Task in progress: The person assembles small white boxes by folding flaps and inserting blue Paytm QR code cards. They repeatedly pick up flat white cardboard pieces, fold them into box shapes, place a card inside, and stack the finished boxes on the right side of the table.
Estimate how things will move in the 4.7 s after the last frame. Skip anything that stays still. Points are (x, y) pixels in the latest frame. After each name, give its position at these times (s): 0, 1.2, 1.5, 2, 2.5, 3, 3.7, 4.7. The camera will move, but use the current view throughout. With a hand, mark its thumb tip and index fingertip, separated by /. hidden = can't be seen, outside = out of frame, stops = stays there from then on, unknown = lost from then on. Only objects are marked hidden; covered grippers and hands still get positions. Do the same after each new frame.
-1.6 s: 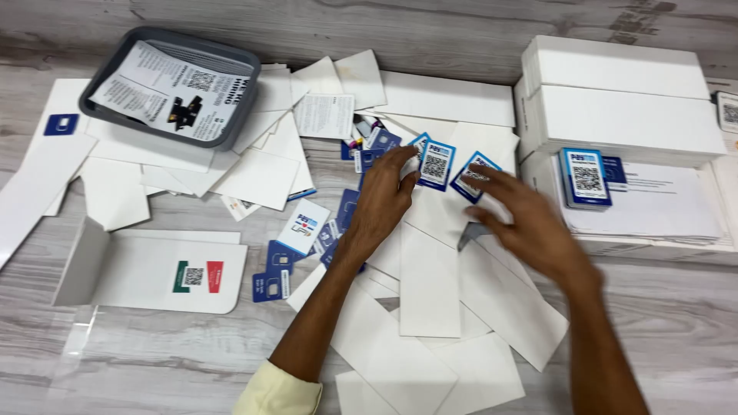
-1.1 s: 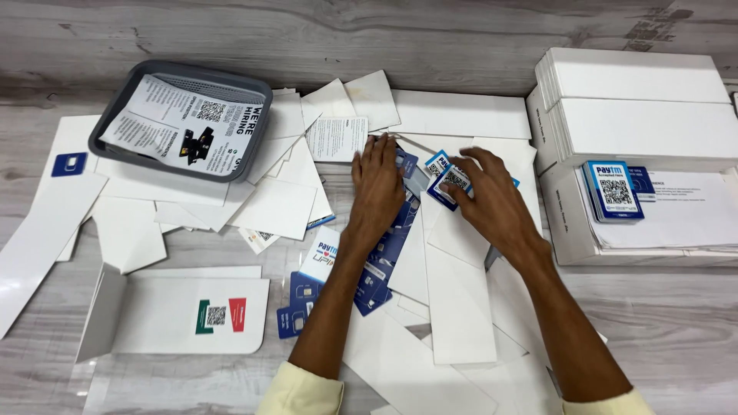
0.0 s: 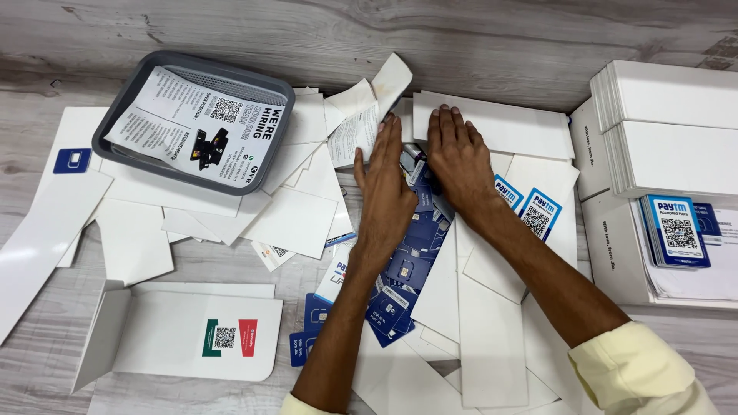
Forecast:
stack of long white cardboard pieces: (492, 126) (346, 126) (330, 134) (419, 178) (458, 238) (456, 239) (452, 242) (559, 252)
left hand: (399, 195)/(393, 123) (367, 152)/(371, 107) (348, 161)/(347, 94) (446, 208)/(424, 168) (389, 236)/(366, 179) (382, 233)/(385, 209) (368, 231)/(377, 212) (457, 235)/(448, 199)
right hand: (451, 152)/(439, 116) (411, 196)/(400, 155) (509, 193)/(510, 170) (482, 247)/(497, 212) (495, 258)/(549, 201) (516, 255)/(517, 224) (526, 254)/(531, 229) (661, 280)/(677, 225)

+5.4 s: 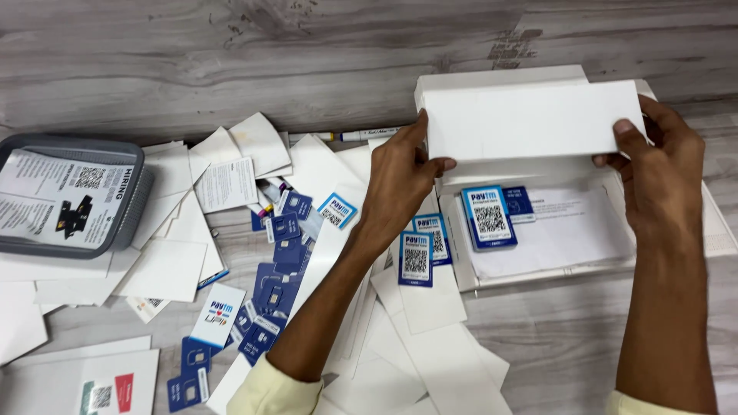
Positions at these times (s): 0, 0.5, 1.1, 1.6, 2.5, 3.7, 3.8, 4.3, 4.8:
stack of long white cardboard pieces: (533, 120) (505, 93) stops
stack of long white cardboard pieces: (337, 277) (337, 277) (337, 277) (337, 277) (333, 258) (293, 229) (293, 229) (292, 240) (300, 235)
left hand: (449, 168)/(422, 118) (437, 138)/(419, 103) (424, 132)/(411, 100) (431, 124)/(386, 91) (310, 245)/(299, 223) (268, 231)/(277, 215) (274, 231)/(276, 207) (248, 242)/(207, 203) (246, 241)/(233, 205)
right hand: (618, 124)/(627, 103) (564, 122)/(578, 93) (583, 104)/(603, 84) (563, 84)/(620, 49) (333, 280)/(345, 255) (301, 270)/(322, 229) (308, 272)/(323, 224) (367, 271)/(323, 226) (357, 251)/(330, 219)

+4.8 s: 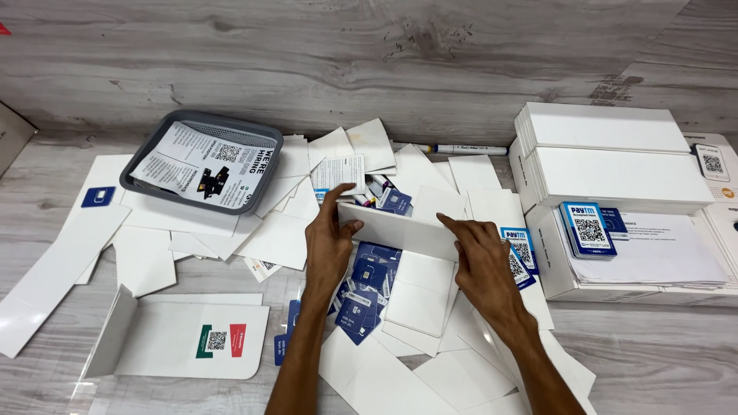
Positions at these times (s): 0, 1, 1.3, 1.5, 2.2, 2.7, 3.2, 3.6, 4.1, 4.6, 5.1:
stack of long white cardboard pieces: (400, 232) (404, 235) (404, 235) (409, 236) (414, 226) (391, 214) (406, 227) (415, 227) (427, 208) (577, 254) (610, 179)
left hand: (359, 228)/(353, 195) (358, 231)/(363, 209) (359, 233)/(362, 217) (355, 229)/(362, 216) (342, 196)/(330, 171) (375, 210)/(370, 191) (356, 219)/(335, 182) (363, 216)/(330, 183) (413, 242)/(397, 205) (498, 251)/(486, 229) (549, 201)/(533, 164)
right hand: (461, 249)/(441, 218) (482, 263)/(444, 221) (483, 268)/(442, 221) (491, 266)/(450, 221) (467, 259)/(457, 211) (440, 258)/(441, 224) (478, 253)/(455, 219) (482, 249)/(470, 220) (491, 225)/(490, 196) (679, 249)/(671, 231) (699, 194)/(719, 185)

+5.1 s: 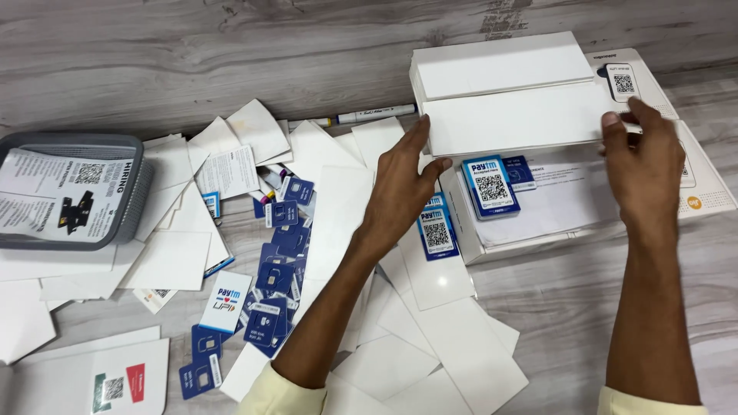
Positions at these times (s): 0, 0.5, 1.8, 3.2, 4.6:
stack of long white cardboard pieces: (517, 118) (508, 118) (500, 113) stops
stack of blue SIM cards: (280, 267) (280, 267) (272, 266) (257, 247) (254, 238)
loose pile of white cardboard sheets: (338, 236) (338, 236) (333, 221) (307, 203) (307, 203)
left hand: (447, 158)/(426, 118) (443, 155)/(430, 125) (281, 329)/(286, 244) (266, 244)/(271, 224) (264, 234)/(270, 216)
right hand: (610, 118)/(632, 102) (590, 135)/(597, 101) (328, 319)/(307, 252) (298, 252)/(292, 230) (297, 244)/(292, 222)

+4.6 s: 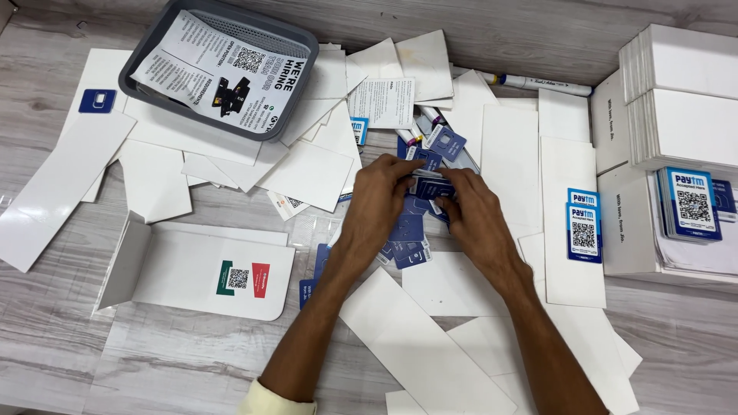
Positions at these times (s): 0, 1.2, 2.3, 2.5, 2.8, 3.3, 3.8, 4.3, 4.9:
stack of blue SIM cards: (430, 184) (429, 187) (451, 183) (433, 176) (440, 193) (397, 176) (406, 191) (396, 175) (417, 176)
left hand: (410, 180)/(421, 162) (399, 185)/(411, 171) (453, 201)/(454, 153) (434, 176)/(436, 141) (442, 195)/(442, 156) (409, 183)/(405, 164) (413, 202)/(423, 182) (405, 176)/(410, 158) (425, 176)/(431, 158)
right hand: (440, 201)/(440, 176) (438, 199)/(436, 164) (456, 191)/(460, 173) (442, 202)/(479, 157) (436, 224)/(440, 161) (428, 231)/(439, 184) (428, 236)/(430, 179) (431, 220)/(443, 190) (435, 206)/(442, 169)

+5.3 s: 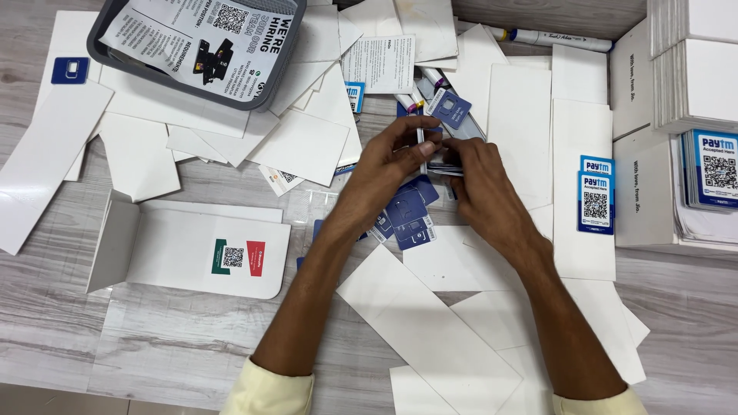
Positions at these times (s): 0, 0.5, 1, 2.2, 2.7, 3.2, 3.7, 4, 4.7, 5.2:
stack of blue SIM cards: (421, 148) (424, 146) (416, 126) (441, 156) (455, 169) (451, 175) (451, 173) (449, 173) outside outside
left hand: (430, 147)/(436, 125) (429, 148)/(436, 123) (413, 131)/(423, 90) (436, 147)/(438, 121) (456, 170)/(460, 145) (448, 158)/(458, 142) (450, 162)/(458, 145) (453, 159)/(458, 136) outside/(723, 171) (722, 207)/(689, 168)
right hand: (453, 182)/(448, 141) (452, 176)/(449, 148) (470, 151)/(473, 132) (443, 202)/(453, 115) (453, 204)/(449, 134) (440, 217)/(446, 136) (438, 216)/(445, 132) (441, 216)/(447, 133) outside outside

